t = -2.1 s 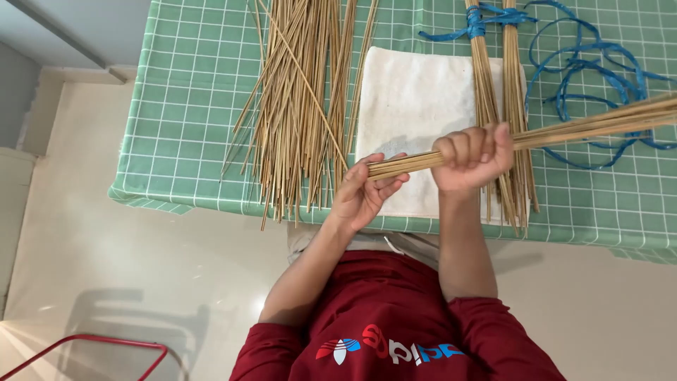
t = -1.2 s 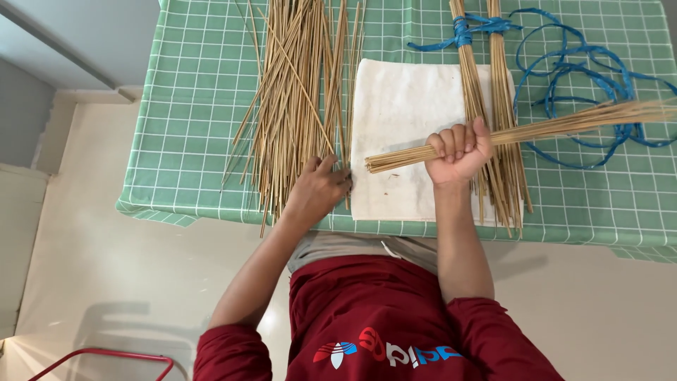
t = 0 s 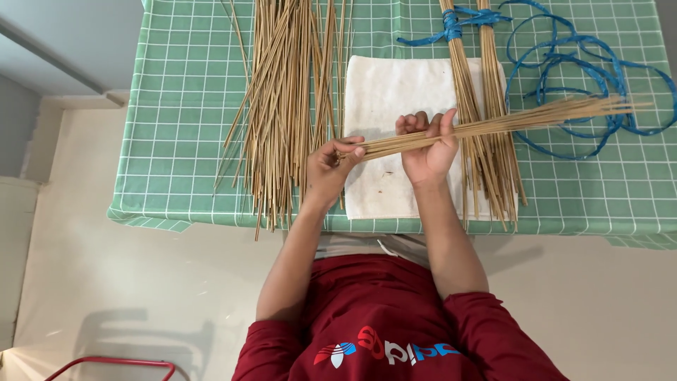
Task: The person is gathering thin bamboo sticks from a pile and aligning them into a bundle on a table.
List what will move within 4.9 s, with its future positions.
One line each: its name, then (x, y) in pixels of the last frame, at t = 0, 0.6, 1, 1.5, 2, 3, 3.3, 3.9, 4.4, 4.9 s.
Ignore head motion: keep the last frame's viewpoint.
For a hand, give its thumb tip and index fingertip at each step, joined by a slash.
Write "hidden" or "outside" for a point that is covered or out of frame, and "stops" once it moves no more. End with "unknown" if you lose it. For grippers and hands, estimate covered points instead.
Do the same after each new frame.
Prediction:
bundle of thin bamboo sticks: (487, 127) (503, 128) (498, 128) (513, 134) (511, 142) (501, 144) (497, 142) (501, 129) (485, 117) (477, 113)
left hand: (367, 149)/(362, 149) (366, 149)/(363, 151) (352, 152)/(360, 137) (363, 162)/(362, 143) (353, 170)/(347, 137) (334, 156)/(344, 94) (332, 160)/(343, 97) (342, 151)/(385, 118) (345, 167)/(359, 163) (300, 171)/(290, 171)
right hand: (455, 110)/(432, 136) (497, 138)/(441, 138) (485, 112)/(462, 135) (482, 114)/(470, 140) (479, 118)/(465, 146) (465, 126)/(456, 154) (465, 126)/(454, 156) (474, 116)/(460, 147) (453, 112)/(447, 142) (434, 114)/(430, 141)

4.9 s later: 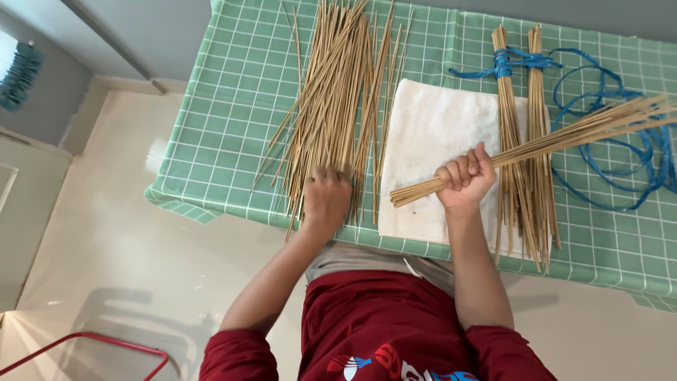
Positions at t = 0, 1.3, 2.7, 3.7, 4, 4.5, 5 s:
bundle of thin bamboo sticks: (527, 150) (536, 131) (559, 164) (544, 167) (543, 166) (539, 164) (533, 166)
single thin bamboo stick: hidden (416, 16) (547, 161) hidden hidden hidden hidden
left hand: (342, 181)/(333, 179) (337, 131)/(348, 132) (394, 172)/(394, 172) (398, 172)/(405, 169) (400, 179)/(401, 168) (399, 183)/(403, 178) (396, 182)/(402, 179)

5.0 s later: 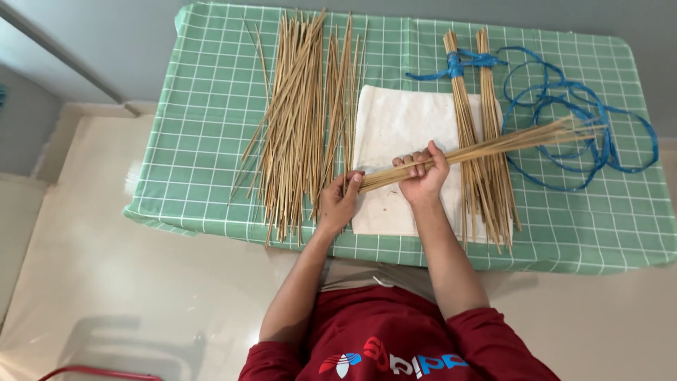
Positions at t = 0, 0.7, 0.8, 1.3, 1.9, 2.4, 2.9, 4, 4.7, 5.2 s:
bundle of thin bamboo sticks: (476, 151) (483, 151) (480, 153) (484, 156) (479, 155) (479, 149) (487, 161) (491, 144) (508, 157) (483, 156)
left hand: (357, 178)/(364, 174) (348, 173)/(358, 175) (348, 172)/(358, 174) (346, 170)/(347, 156) (368, 200)/(350, 165) (361, 179)/(358, 172) (371, 191)/(365, 171) (385, 179)/(390, 172) (380, 184)/(385, 177) (331, 160)/(332, 164)
right hand: (431, 143)/(423, 161) (431, 143)/(418, 158) (430, 143)/(417, 158) (435, 147)/(419, 161) (439, 141)/(425, 157) (444, 145)/(429, 162) (452, 149)/(440, 176) (445, 148)/(431, 157) (431, 150)/(424, 174) (457, 152)/(426, 159)

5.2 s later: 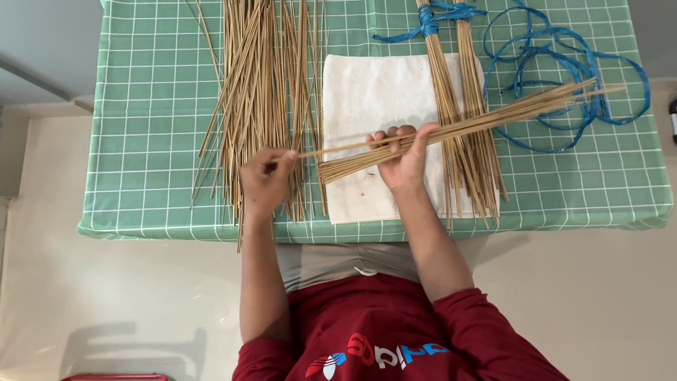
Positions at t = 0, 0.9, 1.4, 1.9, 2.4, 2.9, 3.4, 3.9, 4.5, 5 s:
bundle of thin bamboo sticks: (463, 128) (461, 135) (468, 132) (470, 138) (469, 135) (464, 135) (464, 129) (465, 120) (460, 116) (464, 112)
left hand: (293, 151)/(296, 155) (295, 140)/(321, 140) (317, 145)/(337, 128) (314, 147)/(338, 123) (296, 151)/(334, 150) (303, 151)/(323, 180) (311, 152)/(322, 182) (319, 166)/(347, 180) (282, 152)/(284, 161) (279, 155)/(276, 162)
right hand: (435, 126)/(401, 137) (423, 117)/(412, 148) (418, 122)/(412, 152) (412, 129)/(410, 161) (408, 140)/(417, 160) (404, 144)/(410, 165) (430, 130)/(411, 163) (427, 124)/(417, 158) (414, 124)/(413, 157) (407, 125)/(410, 157)

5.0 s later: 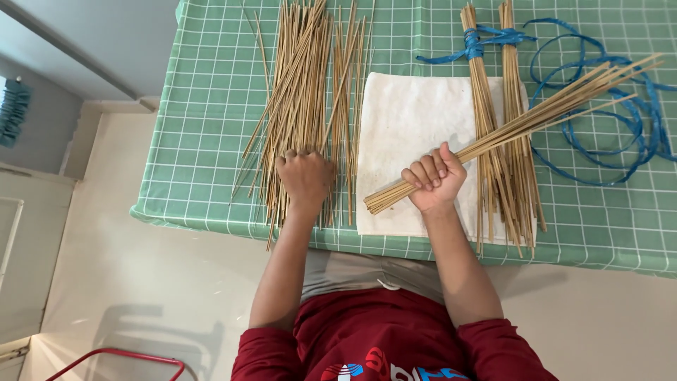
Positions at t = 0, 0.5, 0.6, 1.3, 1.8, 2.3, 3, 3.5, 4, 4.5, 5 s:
bundle of thin bamboo sticks: (505, 134) (502, 139) (503, 139) (508, 140) (514, 142) (509, 157) (515, 149) (525, 135) (530, 139) (530, 157) (515, 161)
single thin bamboo stick: hidden (323, 77) (337, 75) (497, 138) hidden hidden hidden hidden hidden hidden hidden
left hand: (317, 162)/(313, 168) (313, 140)/(323, 138) (324, 145)/(335, 136) (382, 197)/(379, 185) (384, 190)/(380, 179) (389, 186)/(384, 177) (389, 184)/(387, 176) (390, 180)/(388, 174) (382, 182)/(380, 175) (383, 187)/(380, 174) (380, 185)/(372, 165)
right hand: (445, 143)/(444, 174) (446, 144)/(446, 174) (446, 144)/(446, 174) (456, 139)/(444, 160) (461, 139)/(442, 168) (490, 151)/(456, 175) (509, 159)/(455, 173) (525, 158)/(461, 164) (489, 136)/(459, 166) (497, 139)/(483, 170) (479, 147)/(466, 171)

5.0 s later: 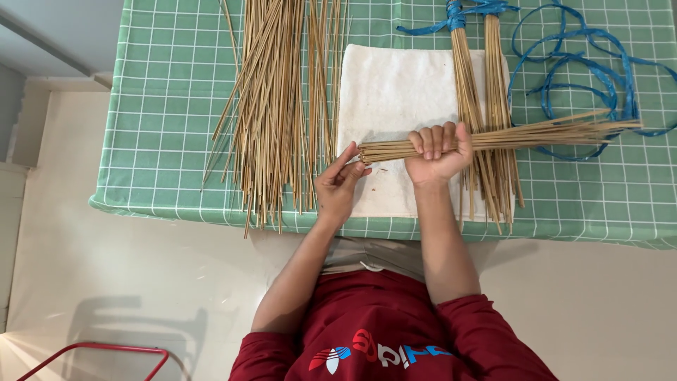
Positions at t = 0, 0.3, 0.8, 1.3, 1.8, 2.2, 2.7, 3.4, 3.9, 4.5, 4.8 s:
bundle of thin bamboo sticks: (497, 139) (503, 139) (503, 135) (503, 136) (497, 136) (503, 138) (498, 138) (487, 140) (487, 139) (484, 134) (485, 134)
single thin bamboo stick: hidden hidden hidden hidden hidden hidden hidden hidden hidden (296, 64) (311, 59)
left hand: (361, 166)/(352, 145) (358, 165)/(354, 145) (359, 163)/(356, 149) (363, 163)/(358, 154) (362, 165)/(355, 150) (367, 167)/(359, 150) (361, 168)/(361, 150) (288, 183)/(283, 160) (285, 177)/(285, 146) (259, 157)/(252, 144) (258, 157)/(249, 145)
right hand: (461, 124)/(449, 149) (459, 124)/(446, 151) (456, 125)/(445, 150) (458, 125)/(446, 152) (459, 125)/(444, 152) (455, 127)/(450, 154) (455, 126)/(450, 153) (452, 127)/(447, 153) (448, 129)/(444, 154) (444, 126)/(440, 152) (443, 126)/(439, 152)

